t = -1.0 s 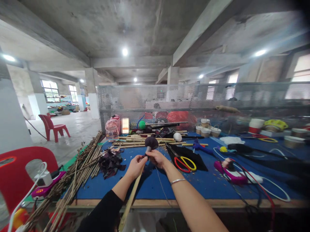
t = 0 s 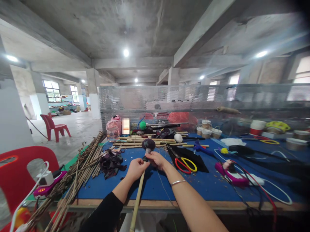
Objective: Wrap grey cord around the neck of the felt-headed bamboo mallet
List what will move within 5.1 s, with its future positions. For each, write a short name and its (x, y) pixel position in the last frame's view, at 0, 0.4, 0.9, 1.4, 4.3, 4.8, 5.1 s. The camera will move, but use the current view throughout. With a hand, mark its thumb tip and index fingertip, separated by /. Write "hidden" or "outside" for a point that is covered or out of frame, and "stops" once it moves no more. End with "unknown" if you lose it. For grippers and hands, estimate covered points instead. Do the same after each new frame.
felt-headed bamboo mallet: (143, 174) (141, 172) (141, 174) (140, 175) (129, 174) (129, 174) (133, 177)
grey cord: (161, 182) (162, 181) (163, 183) (164, 184) (158, 188) (157, 187) (153, 182)
left hand: (149, 162)/(143, 167) (147, 157)/(148, 163) (145, 158)/(143, 165) (148, 162)/(143, 166) (135, 153)/(134, 154) (136, 154)/(136, 155) (144, 160)/(144, 161)

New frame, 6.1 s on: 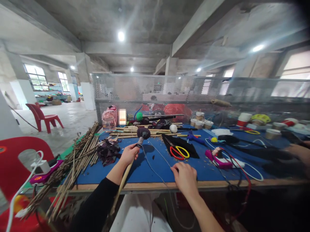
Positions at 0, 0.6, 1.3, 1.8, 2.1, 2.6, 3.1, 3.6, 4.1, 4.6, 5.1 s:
felt-headed bamboo mallet: (131, 164) (132, 165) (136, 159) (139, 163) (138, 163) (141, 160) (141, 159) (141, 161) (141, 159) (139, 160) (139, 157)
grey cord: (167, 164) (156, 170) (159, 165) (158, 168) (158, 167) (158, 167) (158, 167) (159, 170) stops
left hand: (140, 148)/(140, 148) (143, 148)/(144, 147) (144, 142)/(143, 142) (147, 146)/(143, 144) (145, 147)/(142, 144) (147, 147)/(145, 148) (147, 145)/(146, 150) (148, 148)/(144, 149) (147, 145)/(147, 150) (146, 148)/(142, 149) (145, 144)/(145, 148)
right hand: (172, 168)/(172, 172) (150, 151)/(153, 146) (145, 140)/(147, 142) (144, 141)/(148, 144) (144, 142)/(145, 143) (146, 143)/(148, 146) (148, 141)/(146, 142) (146, 144)/(146, 145) (147, 142)/(146, 143) (145, 142)/(147, 146) (147, 140)/(147, 143)

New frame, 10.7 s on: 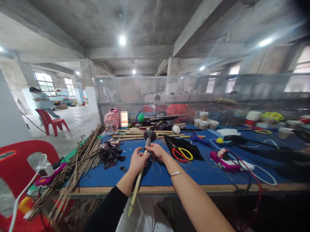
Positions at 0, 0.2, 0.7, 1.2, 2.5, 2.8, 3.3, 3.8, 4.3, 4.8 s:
grey cord: (155, 167) (156, 166) (155, 165) (153, 167) (153, 164) (154, 162) (153, 162) stops

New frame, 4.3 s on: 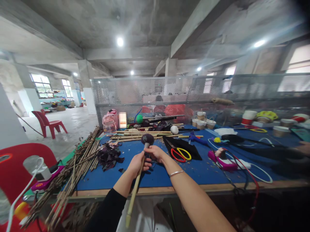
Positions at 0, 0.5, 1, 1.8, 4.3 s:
grey cord: (150, 159) (151, 160) (152, 160) (148, 155) (135, 156)
left hand: (145, 150)/(148, 154) (146, 151)/(144, 151) (145, 151)/(145, 151) (143, 149)/(146, 153) (141, 148)/(141, 154)
right hand: (144, 148)/(147, 150) (144, 147)/(144, 148) (145, 148)/(147, 150) (144, 145)/(144, 148) (146, 145)/(142, 156)

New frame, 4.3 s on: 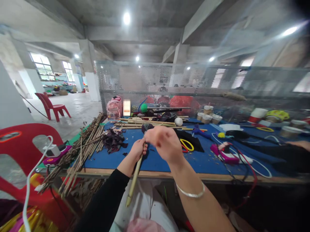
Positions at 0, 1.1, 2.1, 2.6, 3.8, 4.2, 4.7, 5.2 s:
felt-headed bamboo mallet: (140, 159) (141, 154) stops
left hand: (146, 136)/(146, 141) (150, 137)/(145, 137) (152, 141)/(152, 141) stops
right hand: (157, 131)/(151, 142) (146, 136)/(148, 138) (149, 136)/(148, 137) stops

